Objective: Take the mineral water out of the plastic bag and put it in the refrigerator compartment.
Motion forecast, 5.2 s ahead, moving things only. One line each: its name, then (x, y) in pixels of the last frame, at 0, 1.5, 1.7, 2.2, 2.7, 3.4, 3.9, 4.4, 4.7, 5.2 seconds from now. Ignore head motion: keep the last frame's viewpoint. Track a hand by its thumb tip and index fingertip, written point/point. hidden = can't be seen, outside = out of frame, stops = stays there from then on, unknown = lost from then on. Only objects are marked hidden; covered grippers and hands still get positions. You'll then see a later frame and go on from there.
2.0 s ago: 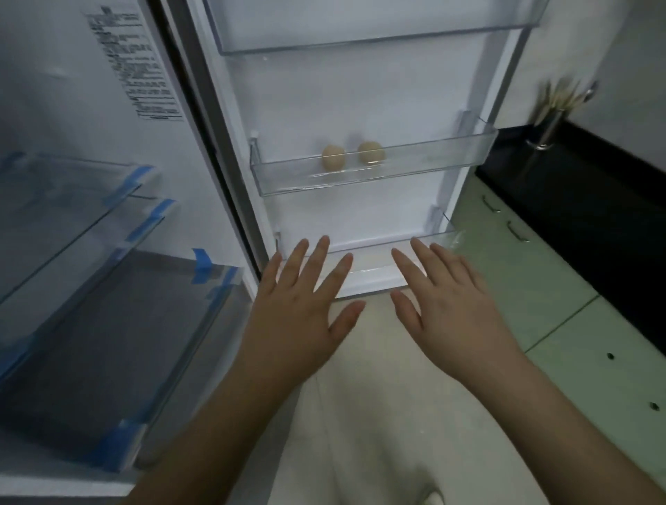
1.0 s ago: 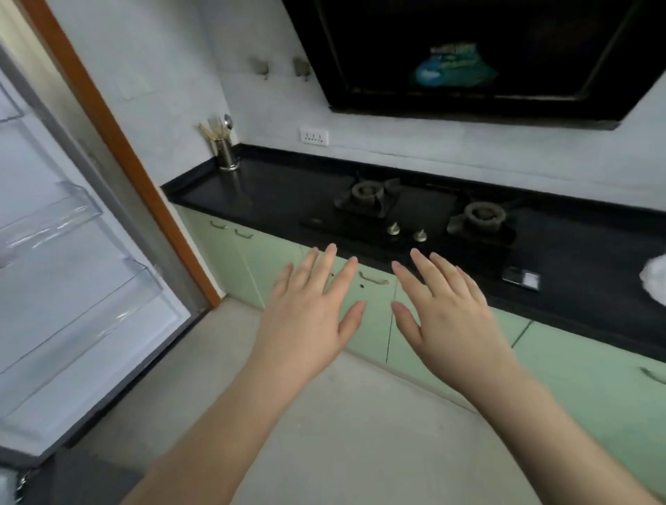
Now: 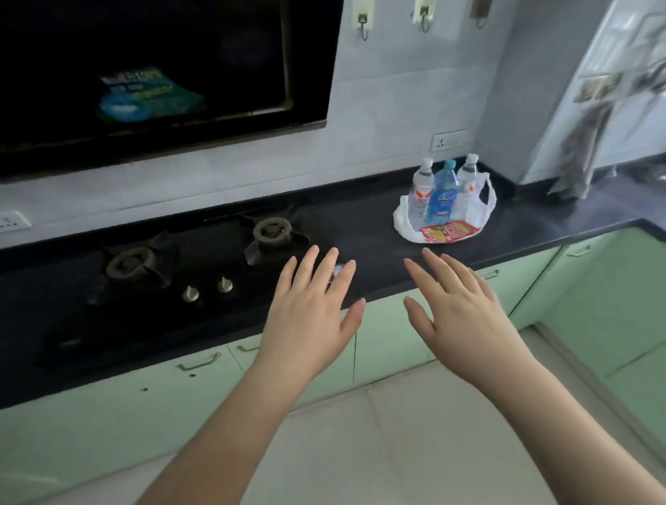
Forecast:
clear water bottle with red-and-white label: (421, 194) (421, 194) (421, 194) (421, 194) (421, 194) (419, 196) (422, 189) (423, 185) (427, 182) (432, 181)
left hand: (359, 298)/(345, 266) (473, 201)/(464, 189) (458, 191)/(451, 178) (447, 204)/(442, 186) (441, 218)/(425, 212) (435, 209)/(415, 201) (440, 194)/(422, 195) (439, 198)/(425, 192) (443, 193)/(429, 188) (449, 194)/(440, 186)
right hand: (410, 299)/(413, 267) (501, 207)/(503, 197) (479, 195)/(481, 188) (461, 198)/(468, 181) (460, 206)/(465, 197) (458, 198)/(465, 191) (457, 192)/(465, 191) (460, 193)/(472, 187) (461, 194)/(473, 188) (464, 197)/(469, 193)

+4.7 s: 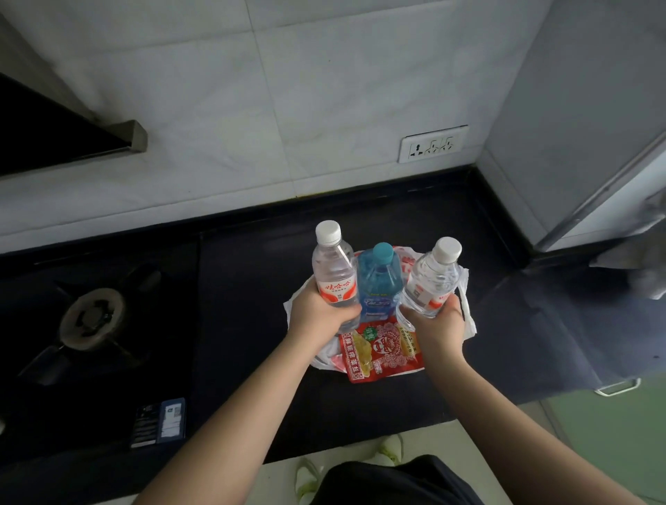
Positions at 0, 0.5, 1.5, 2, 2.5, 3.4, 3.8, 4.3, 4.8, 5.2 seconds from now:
clear water bottle with red-and-white label: (336, 277) (314, 315) (136, 403) outside outside hidden hidden hidden hidden hidden
clear water bottle with red-and-white label: (431, 283) (416, 325) (399, 421) (422, 450) (451, 488) hidden hidden hidden hidden hidden
left hand: (361, 307)/(341, 284) (343, 352)/(336, 321) (117, 433)/(234, 388) unknown
right hand: (403, 300)/(430, 285) (383, 347)/(402, 328) (397, 420)/(332, 368) unknown

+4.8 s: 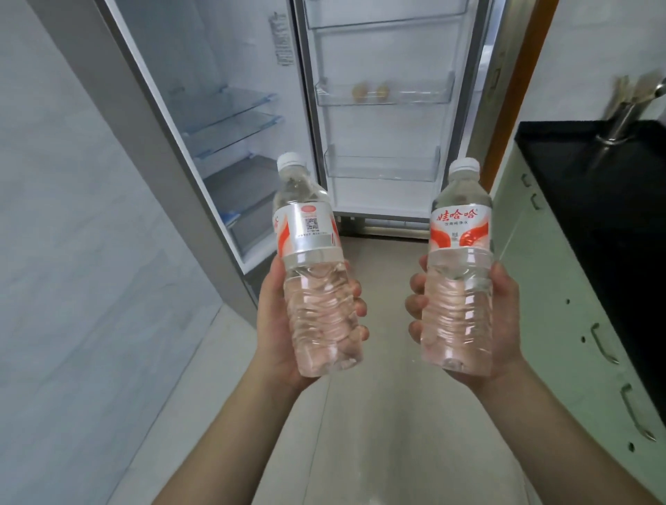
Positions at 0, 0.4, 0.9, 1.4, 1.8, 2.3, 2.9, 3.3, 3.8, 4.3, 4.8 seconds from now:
clear water bottle with red-and-white label: (314, 267) (288, 189) (225, 119) (259, 78) (285, 65) (234, 73) (195, 69) (182, 57) (180, 69) (177, 72) (173, 78)
clear water bottle with red-and-white label: (459, 268) (394, 195) (320, 118) (332, 84) (339, 70) (279, 76) (239, 62) (220, 54) (203, 66) stops
left hand: (301, 254)/(355, 270) (273, 181)/(321, 199) (211, 115)/(254, 123) (249, 75)/(282, 87) (276, 65)/(300, 78) (228, 75)/(247, 85) (201, 69)/(213, 84) (198, 64)/(185, 68) (193, 79)/(179, 75) (190, 83)/(178, 77) (188, 90)/(176, 89)
right hand: (481, 263)/(419, 264) (410, 188)/(363, 199) (327, 111)/(295, 125) (333, 79)/(305, 93) (337, 65)/(311, 78) (280, 69)/(259, 83) (243, 56)/(231, 77) (215, 58)/(215, 58) (196, 74)/(199, 66) (193, 76)/(197, 66) (196, 82)/(201, 68)

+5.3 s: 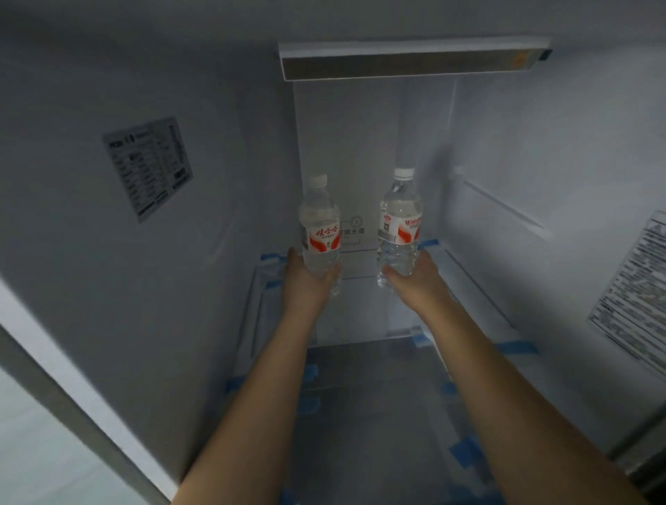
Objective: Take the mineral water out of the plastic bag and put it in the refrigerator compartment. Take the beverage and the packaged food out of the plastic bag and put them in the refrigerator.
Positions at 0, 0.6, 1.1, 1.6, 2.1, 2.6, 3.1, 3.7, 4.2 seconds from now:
left hand: (344, 263)/(310, 253) (318, 355)/(302, 318) (297, 432)/(294, 381) outside/(314, 442) outside outside unknown
right hand: (378, 267)/(401, 251) (364, 327)/(382, 305) (350, 425)/(366, 376) outside/(401, 446) outside outside outside unknown

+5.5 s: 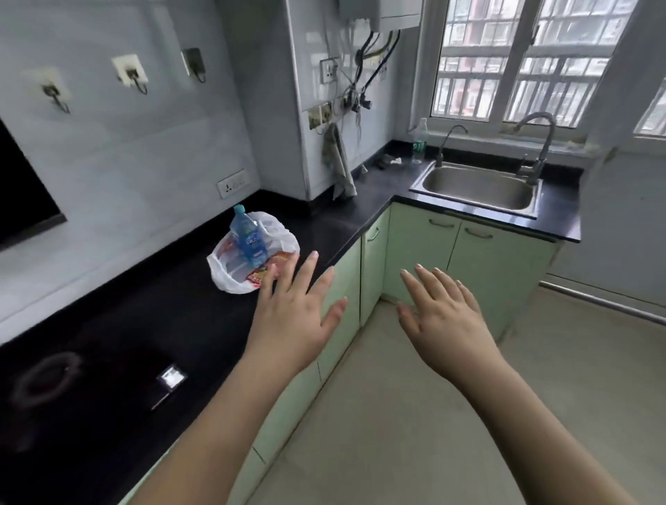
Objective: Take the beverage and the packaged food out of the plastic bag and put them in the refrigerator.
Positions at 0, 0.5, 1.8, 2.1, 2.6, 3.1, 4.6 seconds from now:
blue beverage bottle: (248, 237) (248, 237) (248, 237) (248, 237) (248, 239) (247, 244) (223, 236)
left hand: (342, 296)/(330, 264) (291, 262)/(277, 242) (255, 240)/(242, 230) (255, 244)/(239, 236) (259, 238)/(234, 235) (264, 232)/(235, 234) (241, 224)/(216, 231)
right hand: (400, 300)/(403, 265) (333, 253)/(332, 236) (265, 256)/(263, 245) (263, 259)/(260, 246) (268, 271)/(259, 255) (280, 272)/(267, 260) (278, 274)/(266, 263)

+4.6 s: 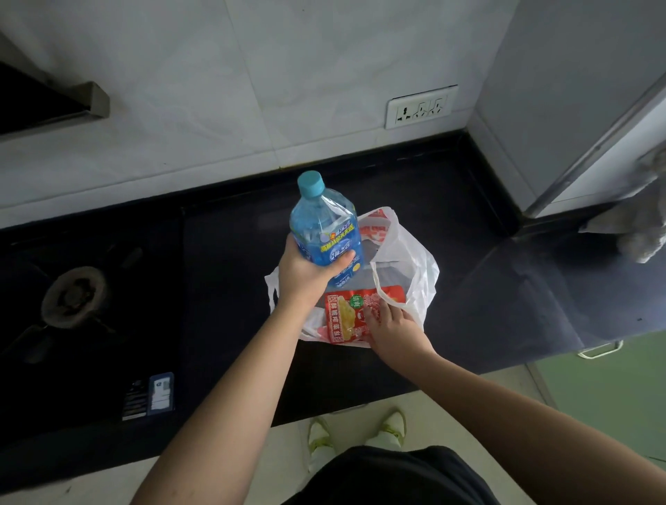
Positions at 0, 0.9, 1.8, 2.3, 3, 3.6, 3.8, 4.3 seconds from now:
blue beverage bottle: (326, 232) (252, 241) (34, 355) outside hidden hidden hidden hidden
red food packet: (364, 313) (361, 291) (325, 304) (325, 352) outside outside hidden hidden
left hand: (351, 251)/(314, 228) (281, 278)/(254, 234) outside/(107, 312) outside/(122, 459) unknown
right hand: (368, 341)/(366, 304) (366, 293)/(359, 292) (328, 313)/(327, 301) (334, 369)/(321, 351) outside unknown

